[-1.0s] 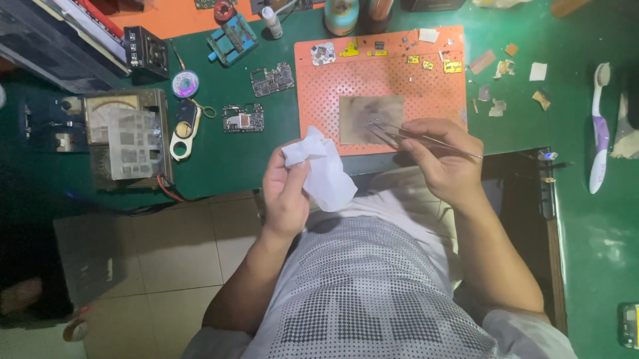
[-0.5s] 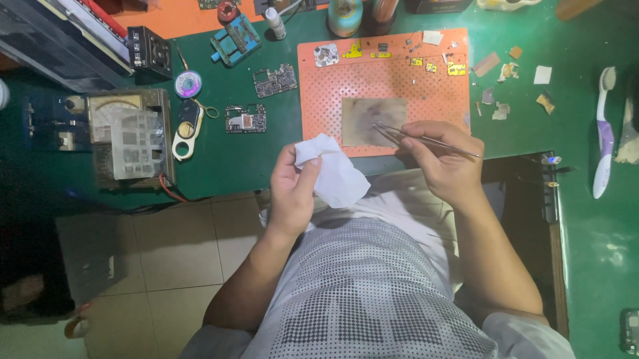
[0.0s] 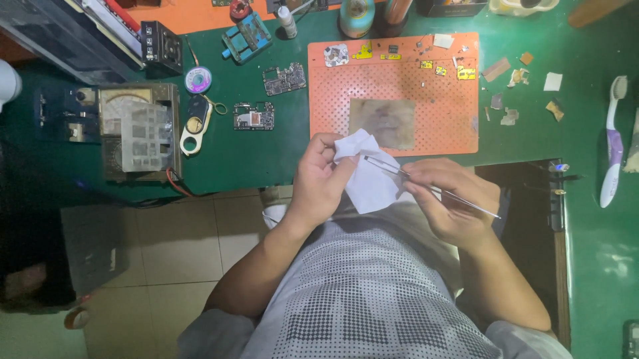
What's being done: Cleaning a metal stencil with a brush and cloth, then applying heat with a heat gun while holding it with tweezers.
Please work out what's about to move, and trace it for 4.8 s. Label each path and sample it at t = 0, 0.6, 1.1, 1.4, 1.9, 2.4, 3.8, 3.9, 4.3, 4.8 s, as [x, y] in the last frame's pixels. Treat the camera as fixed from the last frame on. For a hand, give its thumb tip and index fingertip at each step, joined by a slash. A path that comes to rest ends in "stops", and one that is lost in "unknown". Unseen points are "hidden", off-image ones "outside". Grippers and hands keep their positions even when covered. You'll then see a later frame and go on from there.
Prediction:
white cloth: [367, 174] [367, 185] [377, 179] [384, 179] [380, 170] [373, 160] [254, 162] [254, 163] [166, 134] [173, 136]
metal tweezers: [431, 187] [446, 214] [478, 220] [435, 208] [406, 193] [390, 185] [429, 176] [434, 178] [445, 191] [450, 196]
left hand: [354, 156]/[348, 146] [360, 161]/[341, 153] [365, 159]/[359, 132] [367, 168]/[374, 140] [372, 169]/[372, 137] [364, 173]/[364, 138] [243, 151]/[235, 141] [234, 153]/[236, 146] [163, 134]/[161, 124] [152, 141]/[153, 113]
right hand: [406, 184]/[415, 182] [417, 204]/[424, 200] [472, 219]/[456, 202] [423, 192]/[405, 182] [386, 174]/[389, 169] [384, 175]/[385, 173] [413, 161]/[414, 161] [416, 161]/[418, 162] [421, 168]/[424, 170] [423, 172]/[426, 174]

